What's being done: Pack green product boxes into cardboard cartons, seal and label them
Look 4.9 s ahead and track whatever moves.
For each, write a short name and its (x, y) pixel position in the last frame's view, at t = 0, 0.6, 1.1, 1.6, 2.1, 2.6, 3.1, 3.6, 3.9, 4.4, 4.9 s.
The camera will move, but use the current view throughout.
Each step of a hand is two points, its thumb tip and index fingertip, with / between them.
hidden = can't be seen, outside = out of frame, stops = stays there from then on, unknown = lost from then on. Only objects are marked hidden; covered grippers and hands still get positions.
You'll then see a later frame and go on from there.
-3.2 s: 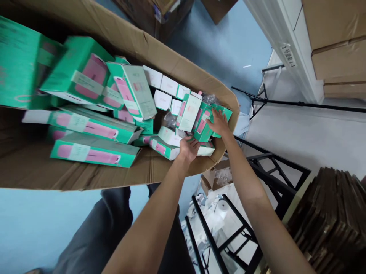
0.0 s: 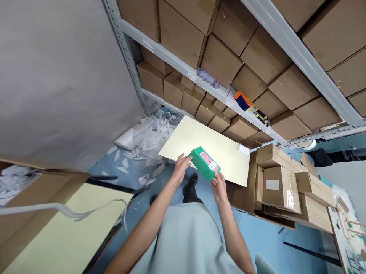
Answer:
green product box with pink picture: (205, 164) (215, 146) (213, 140) (211, 142) (212, 141) (211, 144) (212, 146) (211, 144) (212, 146) (210, 145) (212, 149)
left hand: (193, 159)/(187, 153) (217, 147)/(210, 142) (214, 140)/(208, 136) (209, 147)/(206, 148) (209, 147)/(203, 145) (210, 153)/(203, 150) (207, 151)/(203, 150) (211, 154)/(204, 149) (209, 151)/(204, 150) stops

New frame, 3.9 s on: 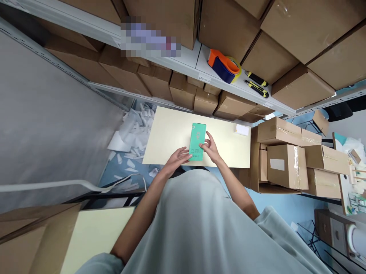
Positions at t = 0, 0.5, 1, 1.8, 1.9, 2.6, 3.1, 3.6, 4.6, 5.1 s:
green product box with pink picture: (197, 142) (195, 142) (198, 146) (194, 145) (194, 145) (191, 147) (188, 154) (194, 143) (193, 147) (182, 141)
left hand: (193, 154)/(189, 148) (195, 156)/(188, 149) (190, 157)/(189, 151) (190, 157)/(187, 151) (188, 158)/(188, 153) (179, 151)/(185, 143) (174, 138)/(181, 134) (180, 142)/(185, 146) (183, 146)/(190, 156) (177, 155)/(168, 149)
right hand: (198, 143)/(205, 131) (194, 143)/(203, 130) (199, 146)/(206, 133) (194, 143)/(204, 128) (195, 144)/(203, 129) (193, 157)/(194, 144) (196, 169)/(196, 168) (201, 144)/(207, 134) (195, 133)/(198, 139) (183, 127)/(187, 125)

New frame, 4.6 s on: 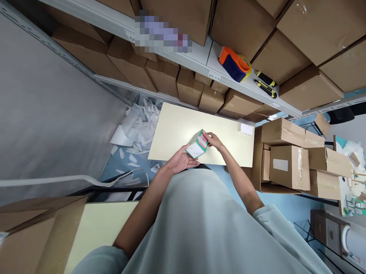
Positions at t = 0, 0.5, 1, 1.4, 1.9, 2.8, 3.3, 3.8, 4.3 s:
green product box with pink picture: (197, 145) (186, 137) (173, 121) (168, 118) stops
left hand: (190, 143)/(197, 153) (183, 151)/(174, 146) (170, 133)/(161, 128) (162, 134)/(154, 129) (74, 261)/(74, 254) outside outside outside unknown
right hand: (202, 130)/(204, 136) (190, 124)/(193, 123) (165, 122)/(173, 117) (163, 127)/(169, 120) (135, 206)/(127, 194) outside outside unknown

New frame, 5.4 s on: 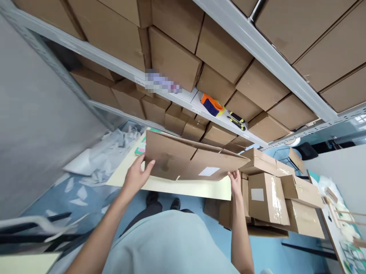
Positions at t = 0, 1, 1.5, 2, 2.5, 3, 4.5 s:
brown cardboard carton with white label: (192, 160) (190, 175) (193, 163) (187, 163) (189, 161) (189, 166) (187, 162)
left hand: (153, 160)/(151, 153) (159, 164)/(162, 153) (172, 155)/(175, 148) (180, 163)/(180, 162) (181, 151)/(168, 136) (172, 151)/(169, 150) (174, 147)/(169, 138)
right hand: (228, 172)/(229, 168) (218, 172)/(218, 179) (219, 162)/(218, 159) (204, 172)/(204, 166) (207, 155)/(217, 152) (215, 158)/(214, 160) (214, 156)/(213, 158)

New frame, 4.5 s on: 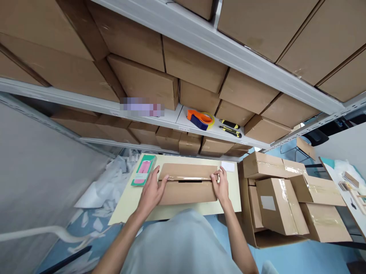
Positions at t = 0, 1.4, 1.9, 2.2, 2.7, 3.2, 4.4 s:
orange and blue tape dispenser: (200, 119) (195, 118) (193, 148) (191, 179) (190, 192) (208, 195) (190, 218)
left hand: (167, 176)/(161, 166) (183, 144)/(186, 137) (181, 185)/(189, 177) (181, 197)/(186, 190) (173, 203)/(176, 185) (179, 217)/(186, 201) (165, 216)/(169, 199)
right hand: (213, 175)/(213, 176) (192, 123)/(197, 120) unknown

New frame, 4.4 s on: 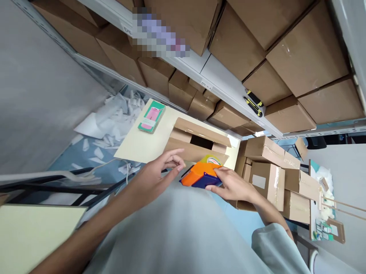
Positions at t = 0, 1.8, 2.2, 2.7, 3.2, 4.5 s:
brown cardboard carton with white label: (197, 143) (197, 143) (197, 143) (197, 143) (197, 143) (190, 146)
orange and blue tape dispenser: (201, 174) (208, 139) (209, 137) (207, 137) hidden (199, 143)
right hand: (203, 189)/(214, 186) (208, 146)/(218, 149) (208, 139)/(218, 145) (204, 136)/(214, 143) unknown

